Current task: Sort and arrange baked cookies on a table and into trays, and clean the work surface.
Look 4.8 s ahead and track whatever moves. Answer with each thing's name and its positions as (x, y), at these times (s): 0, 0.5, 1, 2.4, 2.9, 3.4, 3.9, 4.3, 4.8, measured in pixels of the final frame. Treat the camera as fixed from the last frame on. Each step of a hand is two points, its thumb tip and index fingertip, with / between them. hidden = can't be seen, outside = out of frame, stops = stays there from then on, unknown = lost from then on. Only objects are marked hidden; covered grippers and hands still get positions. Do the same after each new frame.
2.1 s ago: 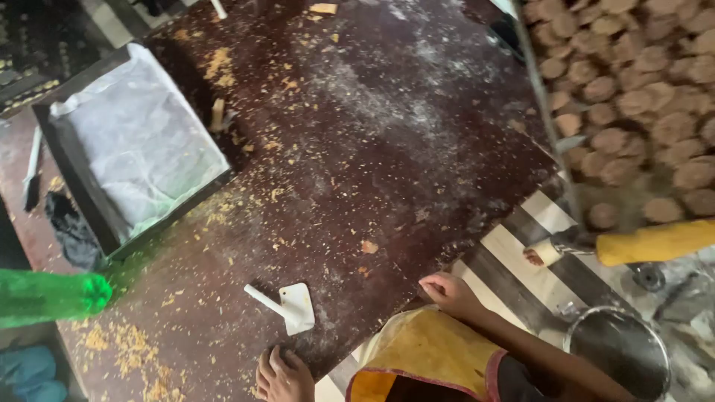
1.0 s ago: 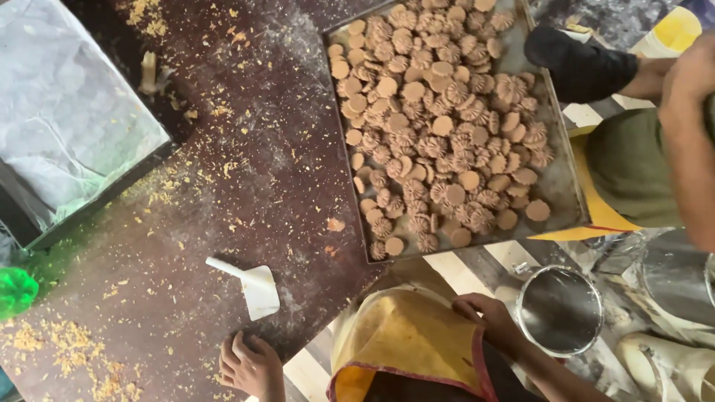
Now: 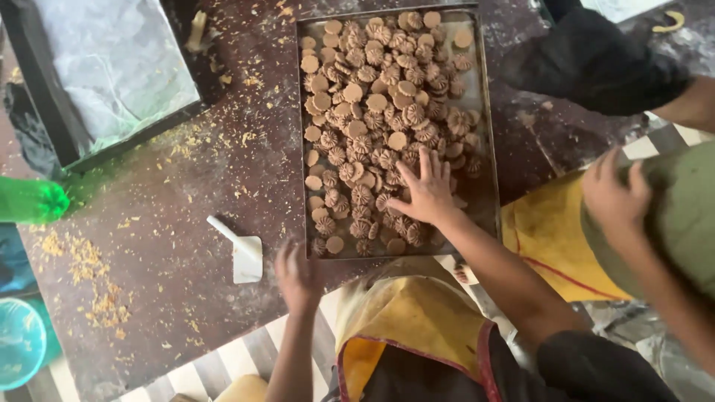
left hand: (313, 255)/(303, 243) (377, 202)/(350, 171) (381, 181)/(357, 159) (351, 205)/(354, 180) (309, 190)/(308, 182) (344, 217)/(351, 192) (317, 209)/(314, 199) (296, 222)/(292, 212) (331, 204)/(327, 190)
right hand: (388, 204)/(400, 162) (439, 179)/(446, 160) (420, 187)/(410, 165) (393, 197)/(389, 180) (380, 193)/(379, 183) (372, 207)/(363, 188) (378, 169)/(383, 141) (365, 133)/(378, 90) (418, 126)/(417, 119)

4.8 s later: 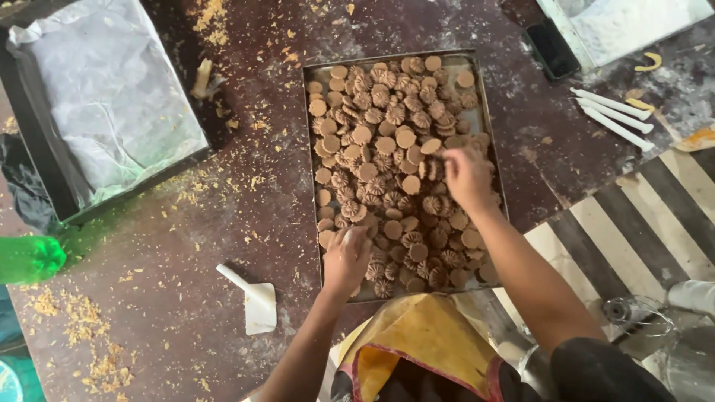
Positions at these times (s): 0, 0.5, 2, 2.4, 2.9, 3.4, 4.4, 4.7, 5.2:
left hand: (368, 241)/(363, 228) (369, 255)/(369, 247) (392, 252)/(389, 238) (381, 252)/(379, 245) (358, 249)/(351, 239) (370, 250)/(367, 242) (367, 239)/(371, 262) stops
right hand: (444, 160)/(443, 153) (428, 186)/(428, 169) (416, 239)/(415, 216) (422, 236)/(419, 216) (411, 241)/(412, 227) (413, 254)/(415, 243) (444, 222)/(444, 246) (436, 228)/(439, 252) (434, 230)/(436, 252)

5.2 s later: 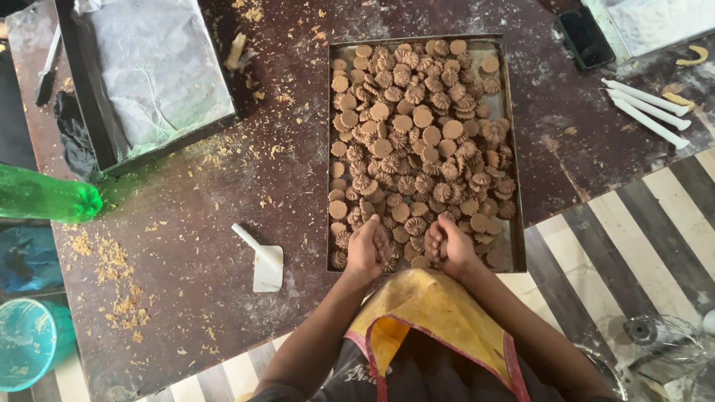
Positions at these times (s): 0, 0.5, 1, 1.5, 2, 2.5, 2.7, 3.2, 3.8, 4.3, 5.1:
left hand: (374, 216)/(371, 240) (381, 218)/(389, 230) (407, 240)/(407, 217) (387, 221)/(373, 192) (389, 213)/(392, 188) (391, 138)/(380, 115) (389, 163)/(384, 145) (376, 187)/(372, 156) (385, 189)/(377, 158) (350, 223)/(352, 208) (301, 226)/(297, 217)
right hand: (442, 216)/(442, 238) (438, 218)/(424, 221) (434, 218)/(427, 206) (428, 190)/(444, 153) (432, 191)/(440, 167) (401, 159)/(414, 120) (408, 183)/(415, 151) (410, 183)/(413, 152) (420, 130)/(424, 121) (420, 111)/(419, 89) (421, 117)/(407, 102)

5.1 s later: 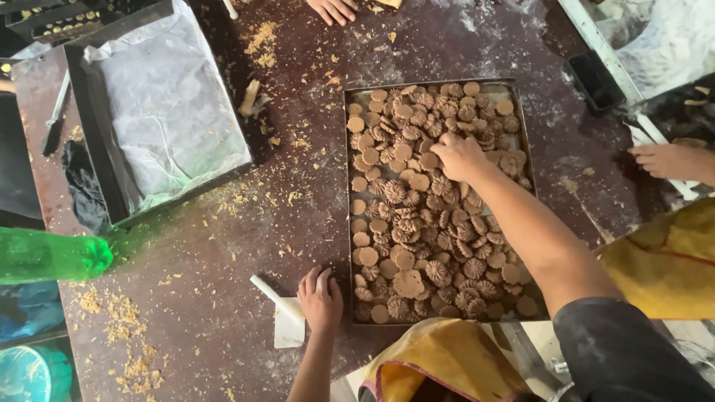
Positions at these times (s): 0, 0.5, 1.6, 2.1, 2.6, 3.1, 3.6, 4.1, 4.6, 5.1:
stuck-together brown cookies: hidden hidden (432, 256) (427, 274) (425, 271) (444, 266) (436, 271) hidden hidden hidden
left hand: (331, 279)/(327, 269) (328, 273)/(325, 264) (422, 263)/(417, 249) (434, 291)/(427, 256) (436, 287)/(426, 258) (446, 284)/(442, 248) (432, 282)/(429, 272) (402, 252)/(393, 240) (387, 242)/(379, 225) (406, 266)/(394, 237)
right hand: (448, 164)/(433, 149) (451, 160)/(447, 156) (442, 268)/(446, 240) (439, 293)/(436, 262) (440, 286)/(437, 262) (462, 256)/(438, 248) (444, 275)/(431, 252) (482, 242)/(501, 218) (495, 231)/(499, 223) (463, 269)/(484, 229)

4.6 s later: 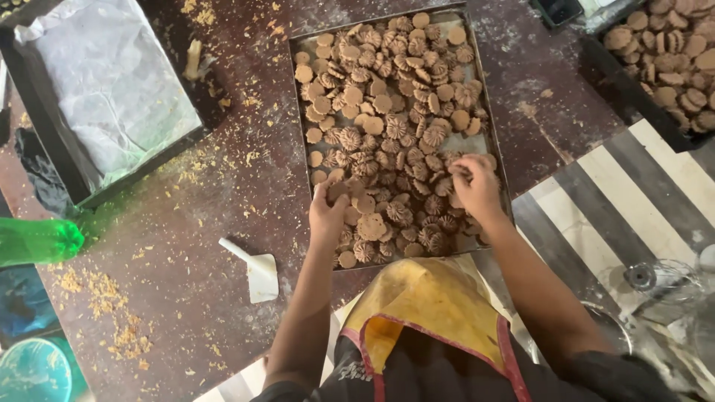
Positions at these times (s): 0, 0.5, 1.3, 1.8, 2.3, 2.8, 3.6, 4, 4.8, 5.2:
left hand: (344, 197)/(335, 181) (367, 218)/(352, 191) (382, 253)/(373, 214) (382, 230)/(368, 199) (368, 227)/(362, 210) (375, 246)/(362, 210) (343, 208)/(338, 203) (344, 204)/(336, 204) (393, 167)/(390, 148) (426, 162)/(416, 146)
right hand: (453, 171)/(456, 162) (424, 214)/(441, 170) (400, 228)/(400, 199) (401, 209)/(406, 184) (421, 237)/(432, 211) (415, 224)/(425, 214) (438, 214)/(440, 197) (445, 228)/(445, 215) (559, 225)/(551, 217) (666, 234)/(658, 228)

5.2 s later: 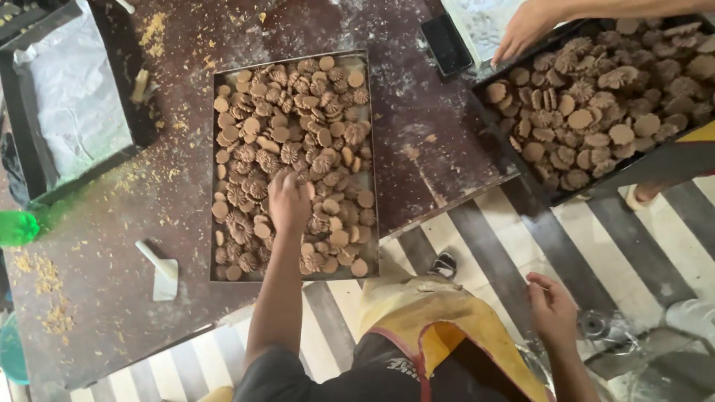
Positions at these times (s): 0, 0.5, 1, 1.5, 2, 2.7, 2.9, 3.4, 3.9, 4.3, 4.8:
round ridged brown cookie: hidden hidden hidden hidden hidden hidden hidden hidden hidden (645, 79) (663, 85)
left hand: (299, 184)/(293, 169) (350, 117)/(338, 98) (345, 115)/(329, 104) (546, 130)/(537, 112) (558, 147)/(550, 126) (468, 128)/(459, 117) (467, 130)/(458, 119) (466, 129)/(458, 120) (469, 131)/(461, 121) stops
right hand: (534, 285)/(531, 277) (523, 260)/(522, 250) (572, 187)/(581, 175) (571, 124)/(606, 89) (632, 114)/(646, 93) (590, 114)/(597, 103) (567, 106)/(589, 83) (602, 88)/(615, 74) (601, 95)/(636, 66) (617, 88)/(640, 70) (654, 87)/(664, 79)

